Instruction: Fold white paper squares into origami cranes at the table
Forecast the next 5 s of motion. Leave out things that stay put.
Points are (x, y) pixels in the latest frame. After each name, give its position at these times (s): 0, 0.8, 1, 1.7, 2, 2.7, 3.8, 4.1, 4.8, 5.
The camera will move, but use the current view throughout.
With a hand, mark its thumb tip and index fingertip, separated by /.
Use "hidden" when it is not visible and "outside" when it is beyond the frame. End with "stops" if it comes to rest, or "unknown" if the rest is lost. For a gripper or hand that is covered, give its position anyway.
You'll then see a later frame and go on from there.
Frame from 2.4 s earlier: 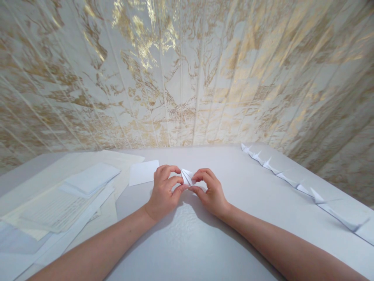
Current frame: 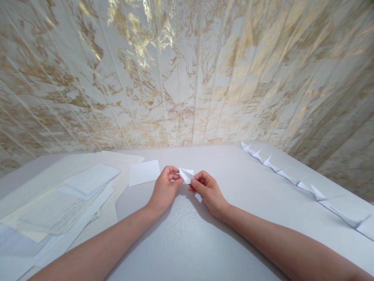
partly folded white paper crane: (186, 176) (188, 175) (188, 174) (189, 173) (190, 174) (188, 181) stops
left hand: (181, 179)/(178, 173) (183, 180)/(186, 180) (180, 177)/(183, 175) (181, 177)/(188, 175) (184, 182)/(189, 173) (181, 180)/(189, 178) (182, 184)/(187, 178) (183, 183)/(188, 175) (182, 178)/(185, 177) (183, 181)/(183, 180)

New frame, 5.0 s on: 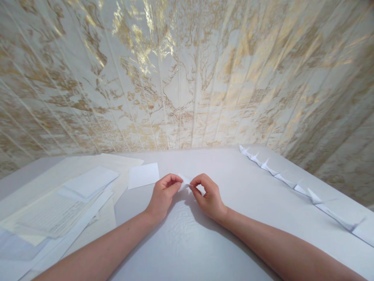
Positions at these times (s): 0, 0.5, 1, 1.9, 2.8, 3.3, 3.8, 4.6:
left hand: (182, 184)/(182, 183) (183, 184)/(182, 181) (184, 184)/(190, 182) (181, 184)/(186, 184) (182, 187)/(184, 189) (183, 189)/(184, 192) (186, 191)/(186, 196) (185, 188)/(179, 177)

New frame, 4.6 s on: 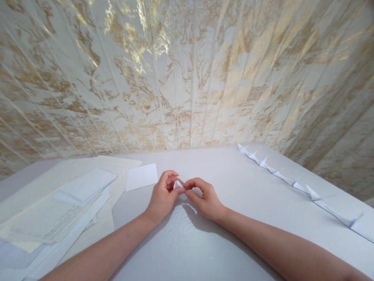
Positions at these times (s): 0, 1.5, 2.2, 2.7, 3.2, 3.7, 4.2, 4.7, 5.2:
left hand: (183, 188)/(178, 177) (186, 186)/(185, 175) (182, 189)/(180, 174) (184, 191)/(186, 183) (187, 190)/(184, 186) (183, 191)/(185, 182) (183, 185)/(176, 178) (183, 185)/(172, 181) (180, 185)/(178, 182)
right hand: (187, 192)/(184, 190) (189, 186)/(187, 188) (187, 193)/(186, 183) (191, 188)/(189, 179) (190, 185)/(190, 180) (189, 191)/(188, 191) (190, 190)/(187, 182) (186, 188)/(191, 187) (187, 187)/(192, 186)

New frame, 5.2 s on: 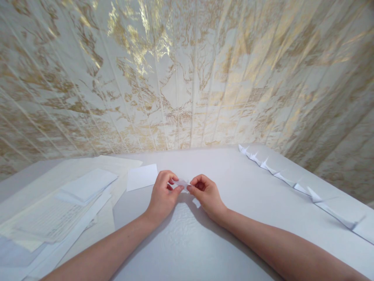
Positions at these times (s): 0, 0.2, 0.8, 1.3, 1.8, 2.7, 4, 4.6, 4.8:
left hand: (180, 186)/(178, 182) (184, 187)/(182, 185) (186, 184)/(184, 188) (184, 185)/(180, 188) (184, 183)/(181, 188) (181, 186)/(185, 186) (180, 187)/(181, 189) (180, 186)/(184, 186) (177, 189)/(185, 185)
right hand: (187, 187)/(192, 186) (191, 185)/(194, 185) (195, 186)/(190, 190) (192, 185)/(192, 189) (189, 185)/(194, 185) (190, 184)/(195, 185) (188, 191)/(192, 189) stops

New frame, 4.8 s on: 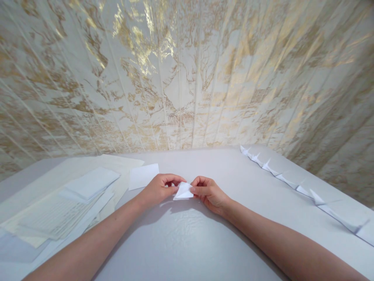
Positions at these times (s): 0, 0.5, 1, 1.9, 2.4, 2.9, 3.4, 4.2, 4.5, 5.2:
partly folded white paper crane: (183, 191) (183, 195) (183, 195) (185, 194) (184, 197) (185, 196) (186, 187) (186, 186) stops
left hand: (179, 189)/(186, 185) (177, 185)/(185, 190) (178, 185)/(183, 190) (177, 189)/(184, 193) (183, 190)/(184, 192) (183, 192)/(185, 194) (182, 187)/(182, 188) stops

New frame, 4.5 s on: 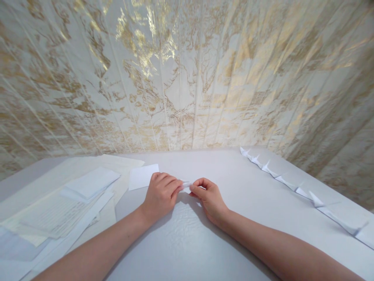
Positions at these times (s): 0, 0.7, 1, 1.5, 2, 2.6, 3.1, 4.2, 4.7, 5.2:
partly folded white paper crane: (186, 187) (185, 184) (184, 183) (184, 184) (183, 195) (184, 197) (181, 197) (186, 195) stops
left hand: (181, 186)/(183, 186) (180, 185)/(182, 188) (179, 182)/(180, 185) (180, 184)/(180, 180) (178, 188)/(181, 190) (177, 190)/(182, 194) (177, 183)/(177, 188) (183, 193)/(183, 196) stops
right hand: (190, 187)/(195, 189) (190, 188)/(192, 189) (190, 187)/(193, 188) (190, 186)/(193, 188) (188, 192)/(186, 193) (190, 193)/(188, 197) (190, 193)/(188, 198) (191, 193)/(189, 192) stops

